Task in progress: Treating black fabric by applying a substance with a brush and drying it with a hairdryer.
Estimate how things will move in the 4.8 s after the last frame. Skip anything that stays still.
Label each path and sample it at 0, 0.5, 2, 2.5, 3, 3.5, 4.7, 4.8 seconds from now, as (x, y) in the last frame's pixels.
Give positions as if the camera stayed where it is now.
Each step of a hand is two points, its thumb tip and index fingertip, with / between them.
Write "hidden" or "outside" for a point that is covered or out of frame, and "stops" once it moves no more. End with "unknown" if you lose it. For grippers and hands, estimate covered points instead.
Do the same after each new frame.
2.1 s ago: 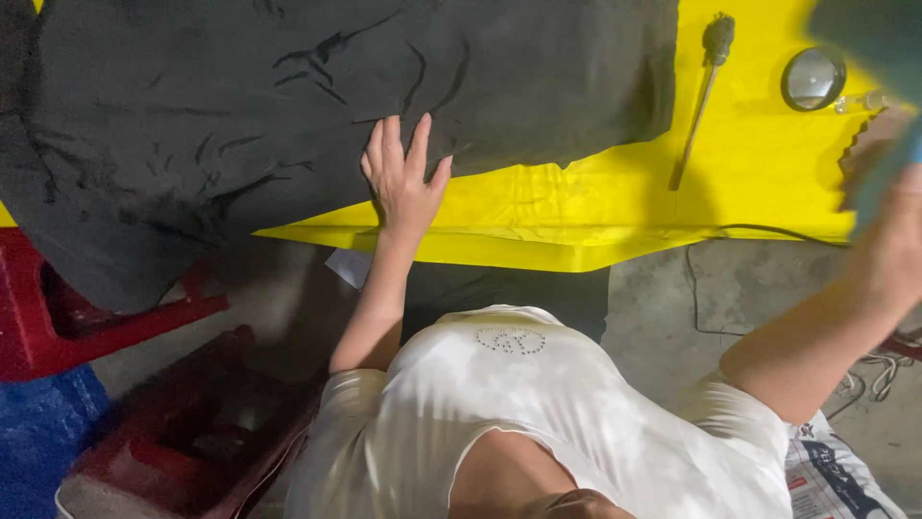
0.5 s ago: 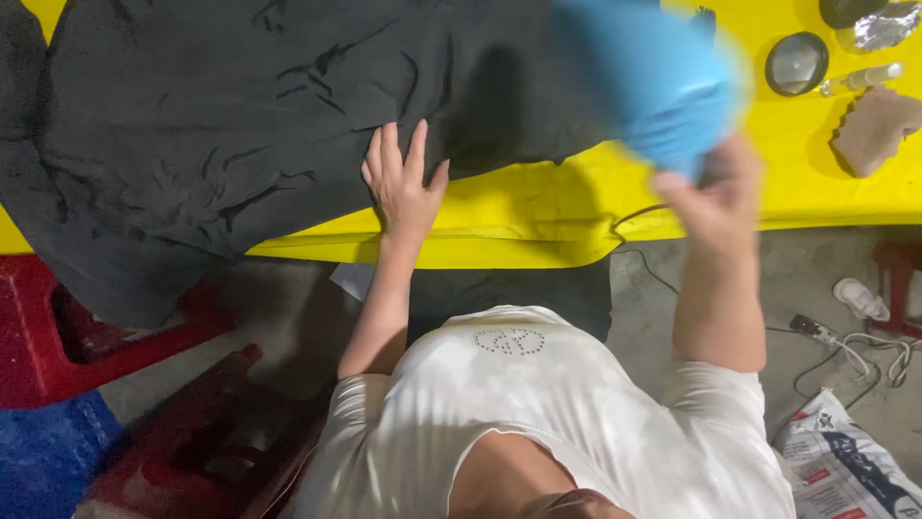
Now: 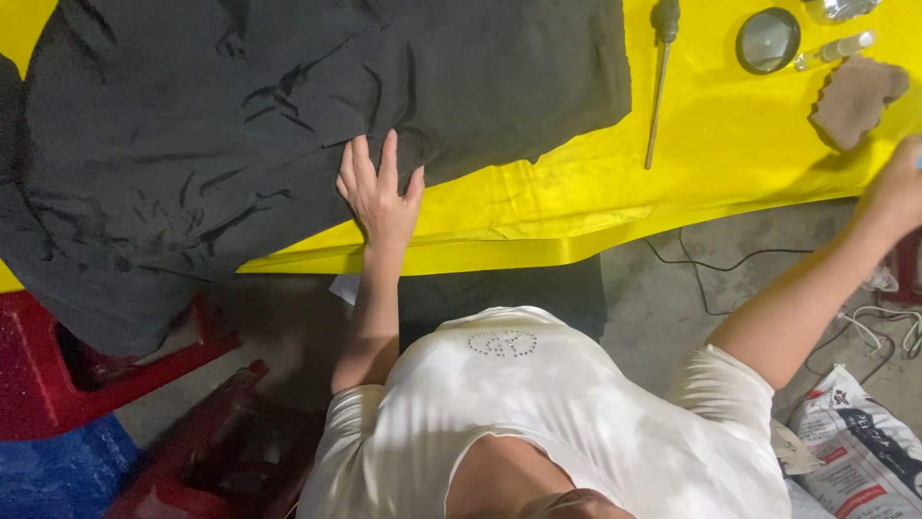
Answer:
blue hairdryer: (784, 91) (899, 102) (852, 156) stops
long-handled brush with gray head: (660, 75) (660, 75) outside (467, 75) (444, 185) (582, 143) (604, 66) (537, 83)
left hand: (422, 163)/(393, 133) (419, 164)/(389, 134) (414, 171)/(384, 143) (411, 175)/(383, 145) (397, 171)/(375, 146) (398, 171)/(382, 148) (392, 120)/(375, 99) (394, 122)/(377, 100)

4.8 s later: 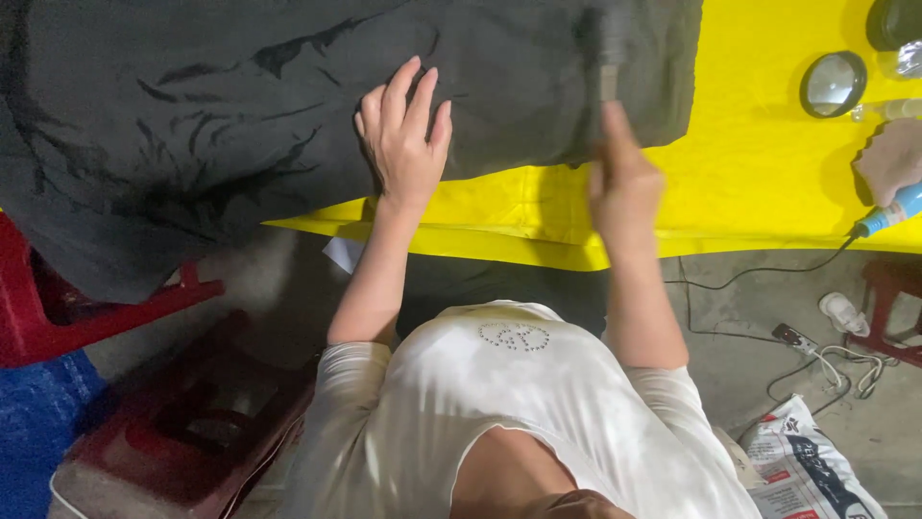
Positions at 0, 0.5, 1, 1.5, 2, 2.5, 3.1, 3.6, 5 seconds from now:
long-handled brush with gray head: (609, 84) (674, 85) (695, 115) (668, 118) (482, 100) (643, 67) (520, 72) (525, 83) (446, 88)
left hand: (447, 98)/(435, 71) (437, 102)/(435, 85) (438, 101)/(437, 87) (438, 103)/(436, 89) (436, 105)/(434, 91) (438, 107)/(434, 93) (433, 111)/(434, 99) (413, 119)/(413, 109) (383, 140)/(381, 126)
right hand: (604, 154)/(612, 103) (645, 143)/(666, 104) (681, 159)/(691, 120) (662, 165)/(672, 138) (511, 161)/(500, 124) (611, 142)/(628, 97) (531, 144)/(519, 100) (533, 156)/(521, 112) (465, 151)/(449, 120)

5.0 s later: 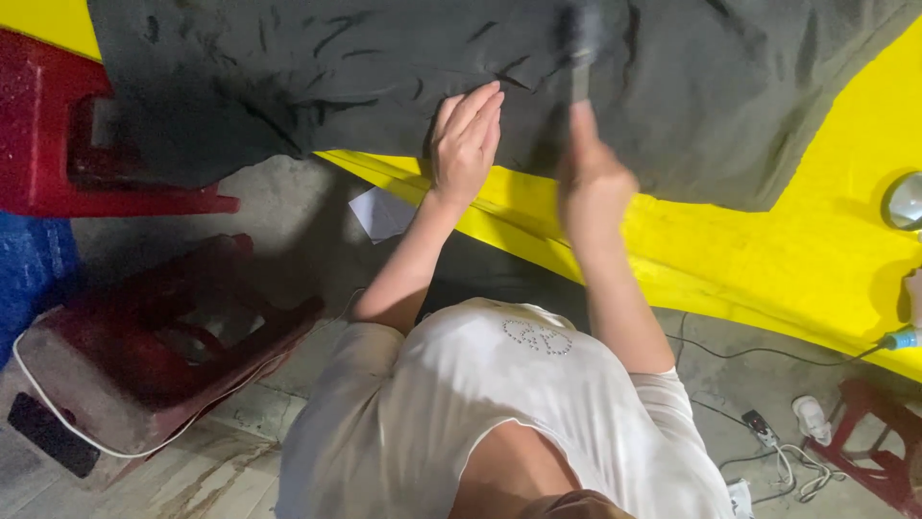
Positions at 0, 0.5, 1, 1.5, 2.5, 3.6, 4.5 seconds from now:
long-handled brush with gray head: (581, 79) (543, 135) (593, 156) (600, 145) (703, 105) (627, 192) (661, 153)
left hand: (499, 108)/(504, 94) (495, 106)/(499, 92) (494, 108)/(499, 91) (487, 109)/(480, 80) (495, 109)/(490, 81) stops
right hand: (570, 147)/(573, 111) (550, 188)/(548, 158) (583, 211)/(585, 182) (580, 201)/(589, 169) (672, 166)/(693, 127) (617, 244)/(629, 213) (638, 216)/(650, 184)

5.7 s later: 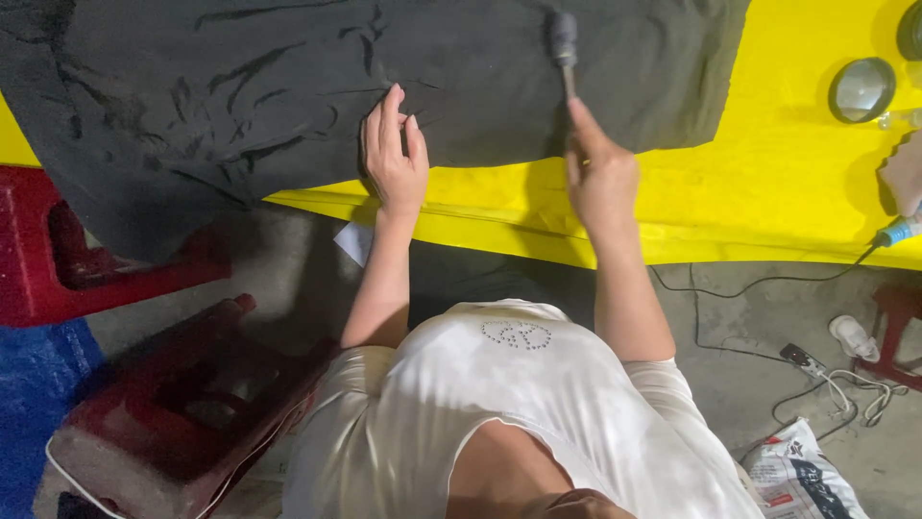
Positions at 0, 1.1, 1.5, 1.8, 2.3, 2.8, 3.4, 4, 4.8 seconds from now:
long-handled brush with gray head: (569, 81) (710, 133) (716, 99) (716, 176) (711, 157) (526, 106) (501, 76) (502, 144) (633, 99)
right hand: (580, 145)/(580, 100) (708, 171)/(710, 140) (709, 143)/(710, 109) (711, 218)/(719, 188) (697, 204)/(706, 178) (547, 169)/(539, 131) (524, 145)/(511, 104) (525, 200)/(517, 168) (624, 172)/(626, 133)

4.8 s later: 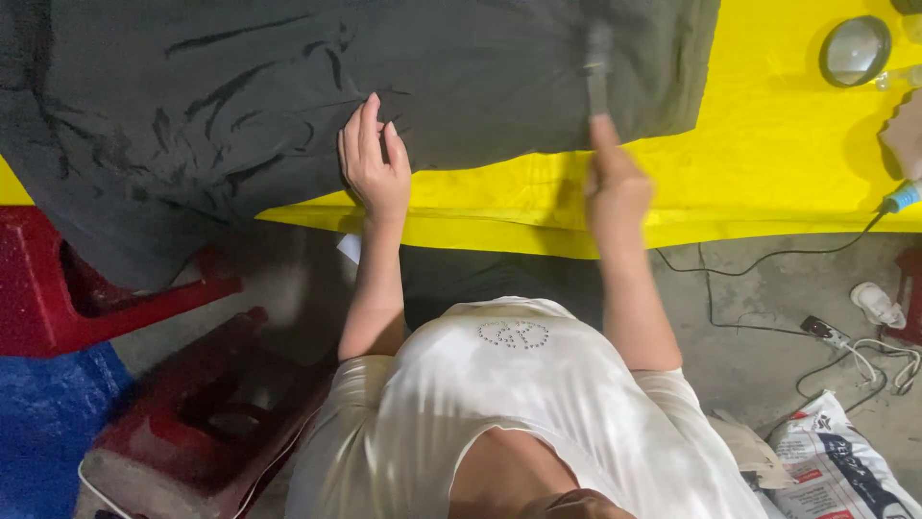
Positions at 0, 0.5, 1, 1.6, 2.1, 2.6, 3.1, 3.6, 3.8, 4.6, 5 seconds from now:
long-handled brush with gray head: (596, 92) (622, 117) (751, 63) (729, 65) stops
small clear spray bottle: (900, 76) (900, 76) (900, 76) (900, 76) (843, 50) (642, 68) (628, 61) (566, 60) (568, 65) (640, 51) (621, 78)
left hand: (388, 121)/(377, 101) (423, 129)/(414, 103) (516, 146)/(498, 69) (511, 138)/(494, 87) (506, 138)/(490, 87) (504, 145)/(490, 96) stops
right hand: (603, 164)/(600, 124) (619, 175)/(620, 146) (730, 108)/(741, 92) outside (839, 57)/outside (645, 93)/outside (647, 62)/(623, 7) (549, 74)/(563, 17) (533, 73)/(576, 14) (623, 57)/(614, 21) (630, 49)/(594, 18)

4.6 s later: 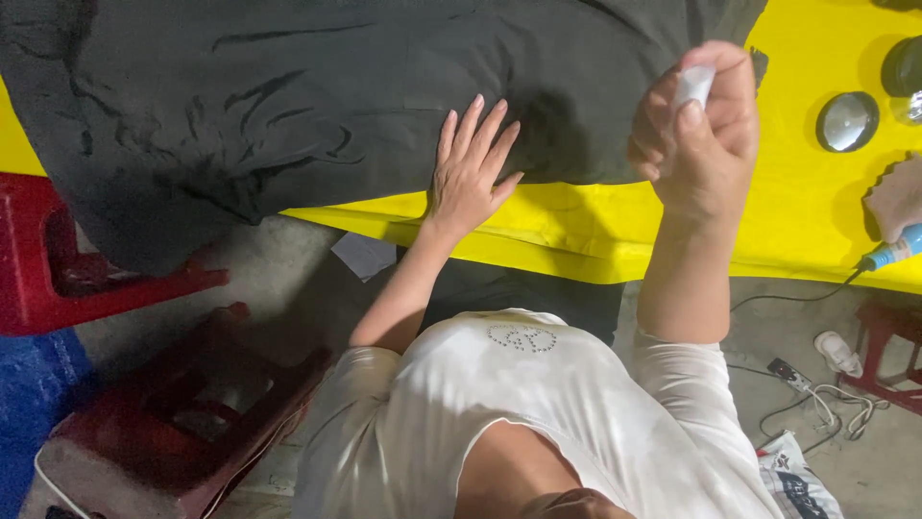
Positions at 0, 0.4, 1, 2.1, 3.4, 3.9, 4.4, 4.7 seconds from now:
small clear spray bottle: (687, 104) (662, 125) (690, 109) (626, 69) hidden hidden hidden (719, 94)
right hand: (687, 111)/(679, 77) (685, 102)/(656, 71) (711, 71)/(714, 63) (599, 73)/(628, 45) (628, 98)/(620, 69) (717, 107)/(723, 68) (679, 95)/(687, 62) (698, 92)/(716, 57)

